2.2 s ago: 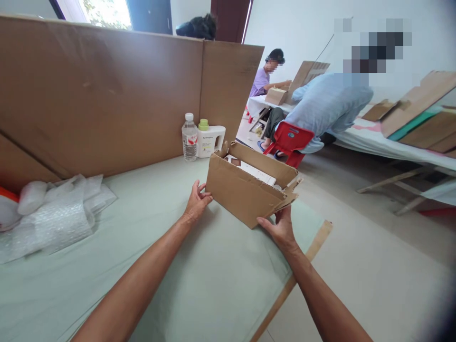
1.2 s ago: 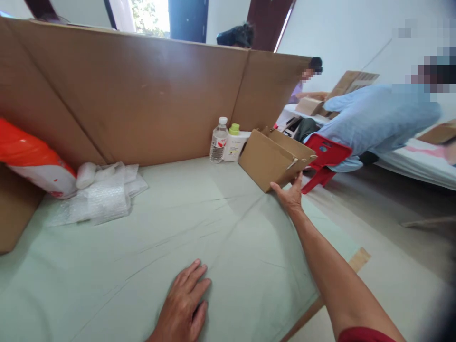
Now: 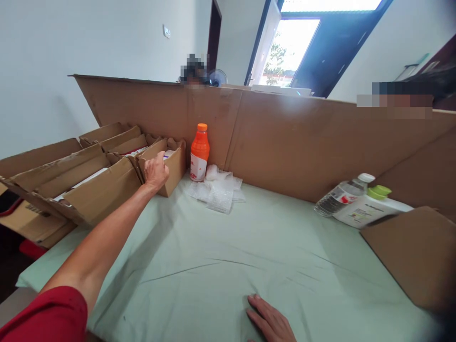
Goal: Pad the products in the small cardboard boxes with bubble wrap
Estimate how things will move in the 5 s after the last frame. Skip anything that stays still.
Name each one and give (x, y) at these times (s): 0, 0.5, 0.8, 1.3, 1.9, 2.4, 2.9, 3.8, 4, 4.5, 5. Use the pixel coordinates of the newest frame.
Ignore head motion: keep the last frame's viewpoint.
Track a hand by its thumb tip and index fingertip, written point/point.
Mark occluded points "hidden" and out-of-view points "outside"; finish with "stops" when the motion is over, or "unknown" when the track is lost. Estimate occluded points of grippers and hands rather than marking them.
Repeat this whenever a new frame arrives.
small cardboard box of purple-edged tissue packs: (165, 166) (150, 228) (148, 237) (181, 231) (216, 238) (222, 247) (220, 234) (216, 206) (219, 202) (222, 206) (222, 206)
strip of bubble wrap: (212, 172) (212, 172) (212, 172) (212, 172) (212, 172) (212, 172) (253, 176) (272, 217) (272, 217) (270, 229) (254, 284)
left hand: (165, 167)/(164, 154) (109, 256)/(106, 232) (92, 284)/(56, 252) (148, 250)/(142, 235) (183, 242)/(178, 229) (184, 248)/(176, 234) unknown

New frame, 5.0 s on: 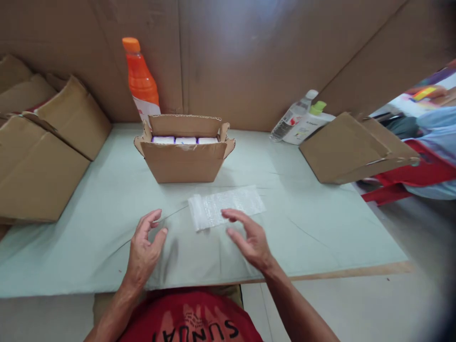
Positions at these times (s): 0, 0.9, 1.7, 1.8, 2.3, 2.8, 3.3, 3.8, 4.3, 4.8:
strip of bubble wrap: (226, 206) (228, 207) (191, 219) (191, 219) (191, 219) (183, 220) (186, 219) (193, 243) (184, 239) (185, 226)
left hand: (166, 226)/(161, 212) (205, 215)/(205, 214) (123, 225)/(123, 213) (131, 210)/(128, 197) (168, 168)/(158, 156) (161, 236)/(168, 225) (138, 228)/(135, 214) (151, 201)/(158, 194) (152, 278)/(171, 249) (166, 252)/(169, 228)
right hand: (228, 229)/(224, 215) (251, 199)/(253, 198) (244, 202)/(248, 191) (240, 194)/(244, 180) (214, 168)/(217, 162) (195, 229)/(188, 217) (232, 204)/(230, 196) (227, 272)/(219, 248) (208, 279)/(193, 268) (207, 267)/(204, 249)

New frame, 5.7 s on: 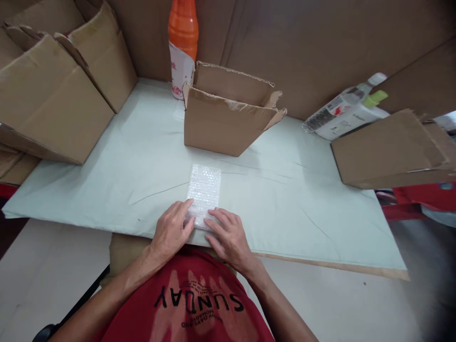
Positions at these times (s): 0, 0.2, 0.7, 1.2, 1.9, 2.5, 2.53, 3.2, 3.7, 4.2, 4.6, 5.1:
small cardboard box of purple-edged tissue packs: (228, 112) (228, 112) (228, 112) (228, 112) (228, 112) (233, 121) (231, 126) (222, 161) (220, 158) (220, 158) (220, 158) (223, 125)
strip of bubble wrap: (204, 197) (203, 197) (203, 199) (193, 213) (222, 203) (255, 201) (262, 201) (248, 231) (233, 216) (204, 217) (210, 205) (210, 205)
left hand: (190, 216)/(193, 201) (188, 224)/(196, 210) (189, 209)/(190, 194) (190, 212)/(180, 195) (200, 178)/(204, 158) (220, 120)/(247, 99) (218, 125)/(246, 104) (200, 171)/(219, 166) (205, 229)/(205, 210) (193, 215)/(178, 190) (174, 188)/(162, 168) (187, 147)/(175, 133)
right hand: (210, 230)/(205, 223) (208, 226)/(202, 218) (206, 223)/(202, 211) (207, 217)/(206, 206) (226, 207)/(221, 203) (258, 205)/(249, 202) (264, 205)/(256, 201) (253, 227)/(248, 227) (230, 219)/(230, 217) (214, 222)/(215, 228) (244, 210)/(246, 204) (241, 164)/(240, 159)

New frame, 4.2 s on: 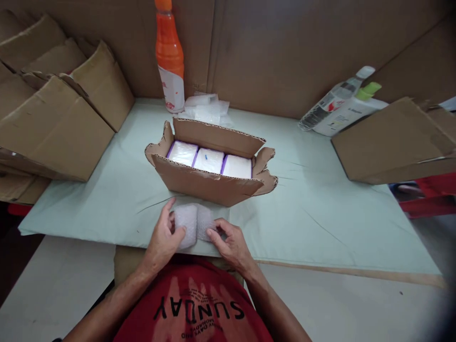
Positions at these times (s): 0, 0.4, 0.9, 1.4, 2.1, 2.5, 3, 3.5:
small cardboard box of purple-edged tissue packs: (209, 165) (209, 165) (211, 134) stops
strip of bubble wrap: (193, 224) (197, 212) (197, 212) (198, 207) (205, 204) (207, 204) (180, 206) (178, 203)
left hand: (187, 223)/(175, 199) (168, 198)/(157, 179) (179, 158)/(169, 145) (182, 219)/(182, 207) (157, 208)/(152, 193) (159, 205)/(160, 193) (182, 208)/(182, 193) (163, 201)/(167, 190)
right hand: (209, 229)/(211, 235) (239, 215)/(242, 209) (234, 169)/(234, 164) (224, 208)/(229, 207) (256, 200)/(259, 194) (260, 199)/(266, 186) (197, 207)/(195, 196) (202, 208)/(199, 204)

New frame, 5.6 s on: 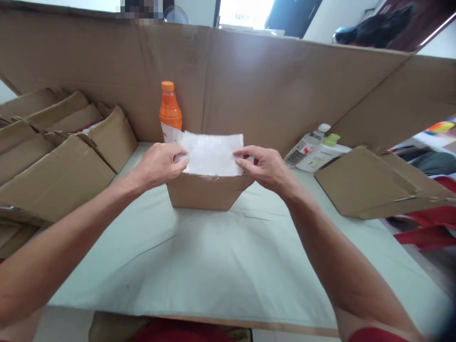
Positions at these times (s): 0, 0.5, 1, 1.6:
strip of bubble wrap: (212, 155) (210, 168) (217, 162) (217, 162)
left hand: (185, 162)/(185, 163) (184, 169)/(181, 171) (181, 159)/(178, 164) (193, 190)/(185, 174)
right hand: (240, 162)/(233, 161) (235, 174)/(231, 176) (251, 157)/(247, 165) (240, 196)/(245, 186)

